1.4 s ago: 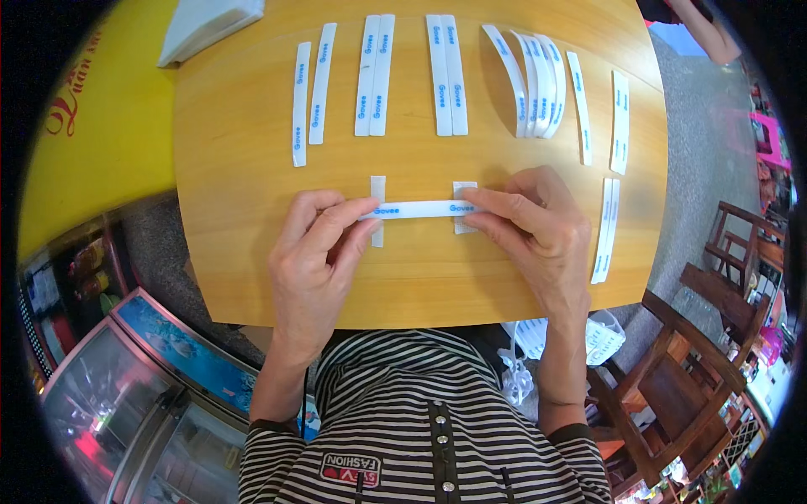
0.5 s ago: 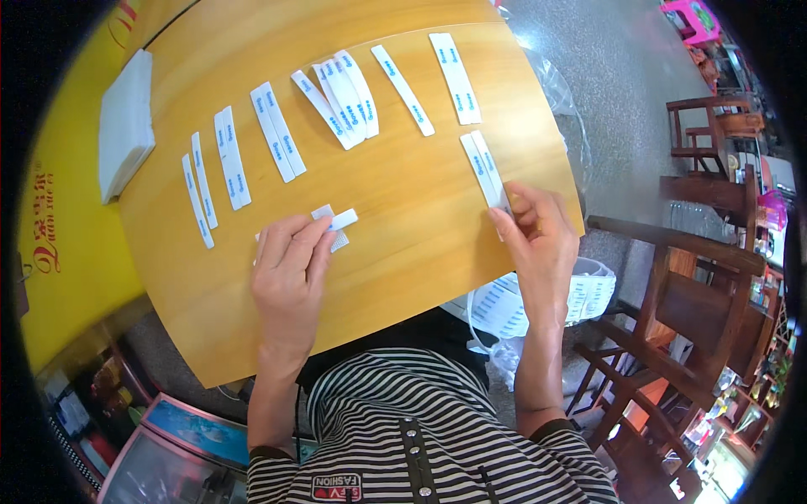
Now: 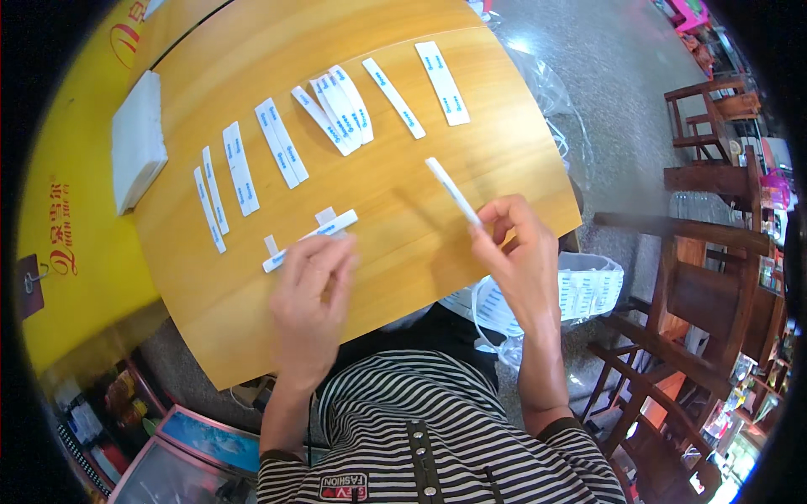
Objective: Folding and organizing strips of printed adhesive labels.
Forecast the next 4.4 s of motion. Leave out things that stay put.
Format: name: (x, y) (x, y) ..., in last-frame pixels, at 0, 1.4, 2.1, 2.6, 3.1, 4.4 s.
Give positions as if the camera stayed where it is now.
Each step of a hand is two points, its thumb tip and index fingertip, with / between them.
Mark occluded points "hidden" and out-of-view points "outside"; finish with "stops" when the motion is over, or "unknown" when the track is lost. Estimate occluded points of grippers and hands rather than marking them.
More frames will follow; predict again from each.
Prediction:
white Govee label strip: (455, 197) (343, 299) (316, 334) (328, 307) (351, 302) (318, 263)
white Govee label strip: (459, 197) (350, 289) (431, 209) (414, 204) stops
left hand: (345, 257)/(339, 237) (372, 297)/(374, 299) (321, 319)/(337, 335) (331, 299)/(348, 313) (349, 303)/(356, 315) (273, 303)/(270, 271)
right hand: (476, 230)/(487, 223) (387, 296)/(397, 292) (453, 227)/(462, 221) (359, 321)/(357, 288) (354, 335)/(365, 333) (329, 273)/(318, 252)

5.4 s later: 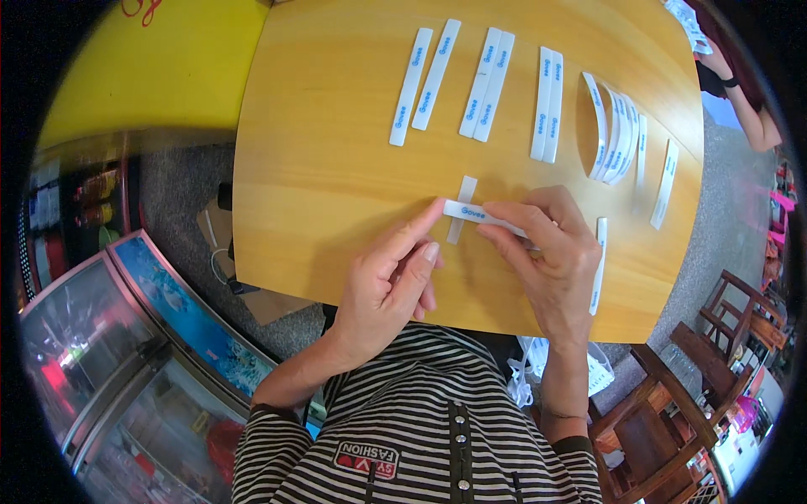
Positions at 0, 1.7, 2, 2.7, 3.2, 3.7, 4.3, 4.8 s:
white Govee label strip: (600, 266) (600, 266) (600, 266) (591, 262) (584, 288) (493, 301) (496, 224) (495, 219)
left hand: (432, 255)/(440, 202) (451, 218)/(462, 202) (451, 224)/(462, 203) (520, 236)/(540, 226) (526, 286)/(533, 268) (475, 300)/(479, 292) (435, 258)/(436, 203) (439, 260)/(438, 203)
right hand: (489, 230)/(498, 209) (533, 234)/(541, 212) (563, 248)/(587, 220) (581, 278)/(597, 267) (568, 288)/(569, 281) (499, 313)/(506, 291) (494, 238)/(507, 213) (497, 232)/(503, 207)

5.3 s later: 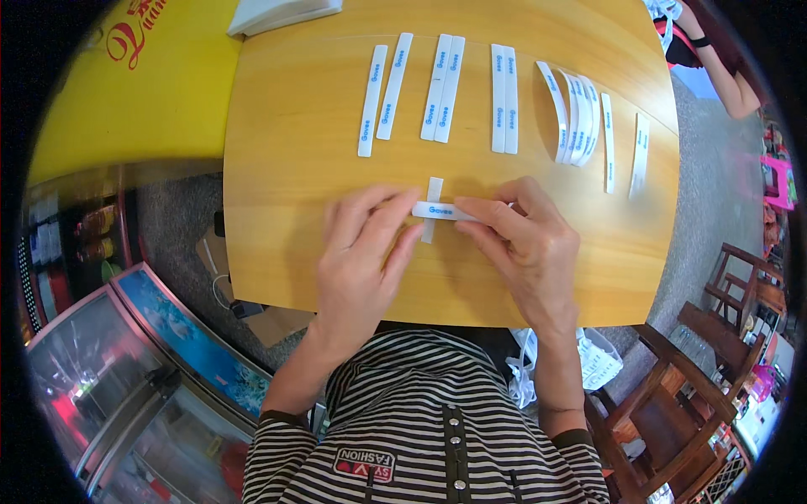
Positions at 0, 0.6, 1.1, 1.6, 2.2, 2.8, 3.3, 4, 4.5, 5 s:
white Govee label strip: (609, 142) (609, 142) (609, 142) (609, 142) (601, 136) (616, 171) (533, 282) (489, 249) (468, 215) (467, 214)
left hand: (412, 227)/(413, 190) (440, 223)/(446, 200) (441, 218)/(453, 193) (485, 229)/(496, 218) (484, 224)/(494, 215) (502, 293)/(521, 268) (492, 285)/(513, 255) (383, 245)/(388, 203) (409, 251)/(411, 203) (410, 252)/(412, 203)
right hand: (468, 227)/(469, 207) (519, 233)/(526, 208) (520, 227)/(525, 205) (608, 170)/(621, 159) (602, 157)/(607, 160) (608, 181)/(604, 196) (538, 290)/(550, 283) (485, 261)/(498, 236) (472, 228)/(483, 204) (471, 226)/(478, 204)

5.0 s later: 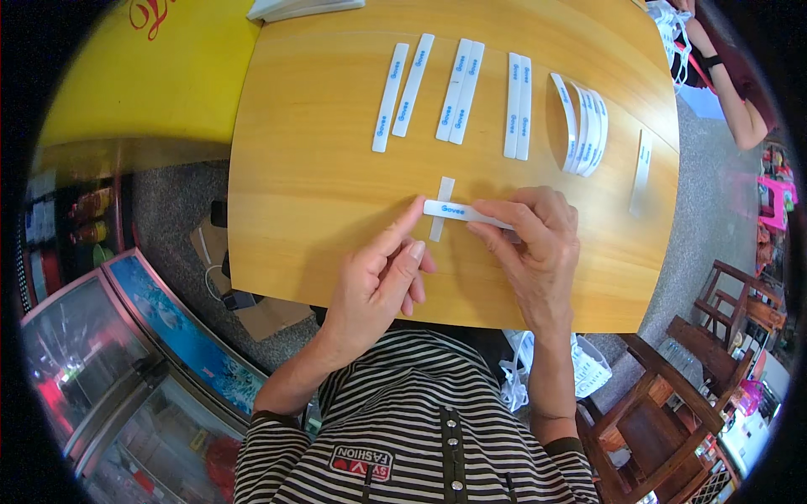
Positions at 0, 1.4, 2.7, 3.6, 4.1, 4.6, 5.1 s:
white Govee label strip: (639, 170) (639, 170) (595, 239) (526, 273) (486, 302) (474, 294) (464, 290)
white Govee label strip: (646, 171) (646, 171) (596, 240) (555, 277) (585, 243) (596, 230) (596, 230)
left hand: (417, 250)/(420, 202) (436, 219)/(448, 198) (535, 298)/(553, 271) (523, 285)/(520, 288) (487, 295)/(473, 308) (452, 284)/(457, 293) (454, 282)/(454, 290)
right hand: (477, 228)/(487, 207) (519, 232)/(528, 210) (573, 271)/(586, 260) (547, 286)/(544, 286) (585, 257)/(596, 256) (496, 307)/(504, 291) (474, 300)/(482, 280)

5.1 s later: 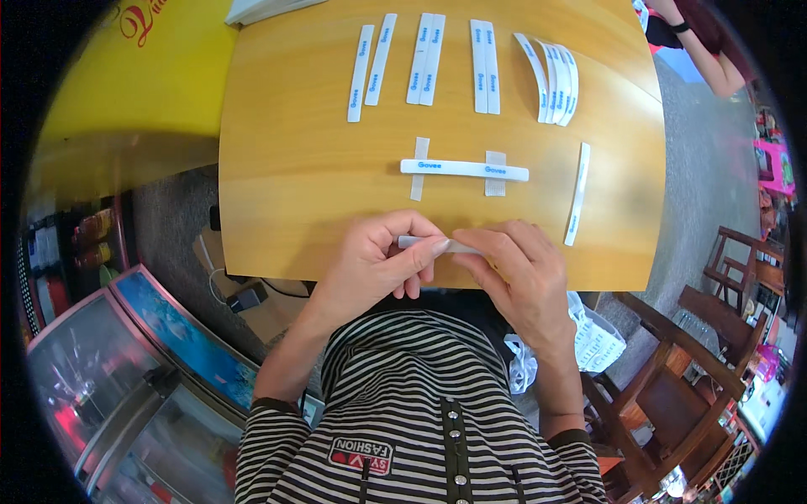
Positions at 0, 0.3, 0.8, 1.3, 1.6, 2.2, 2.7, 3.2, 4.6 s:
white Govee label strip: (451, 247) (465, 191) (456, 172) (456, 171) (457, 171) (460, 170) stops
white Govee label strip: (579, 194) (579, 194) (579, 194) (579, 194) (579, 194) (579, 194) (579, 194) (579, 194) (491, 228)
left hand: (440, 241)/(443, 252) (395, 209)/(394, 169) (409, 217)/(404, 165) (408, 218)/(405, 168) (410, 220)/(405, 166) (434, 192)/(445, 157) (436, 187)/(444, 161) (435, 186)/(440, 162) (475, 234)/(485, 225)
right hand: (464, 260)/(469, 235) (479, 206)/(484, 182) (475, 187)/(478, 164) (471, 187)/(472, 164) (472, 185)/(473, 162) (467, 184)/(470, 163) (498, 189)/(501, 162) (506, 186)/(508, 160) (510, 241)/(518, 227)

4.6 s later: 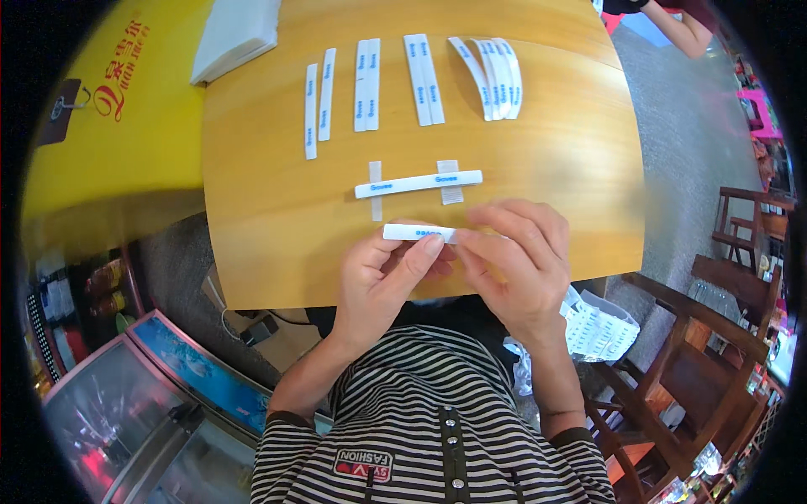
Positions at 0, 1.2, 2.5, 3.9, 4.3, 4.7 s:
white Govee label strip: (444, 236) (412, 249) (399, 187) (404, 183) (415, 181) (419, 181)
left hand: (432, 244)/(444, 233) (383, 243)/(399, 257) (366, 235)/(362, 192) (404, 208)/(399, 178) (400, 203)/(395, 179) (395, 203)/(392, 181)
right hand: (471, 245)/(471, 229) (445, 260)/(447, 230) (429, 200)/(426, 175) (428, 200)/(423, 176) (458, 193)/(459, 168) (461, 191)/(459, 165)

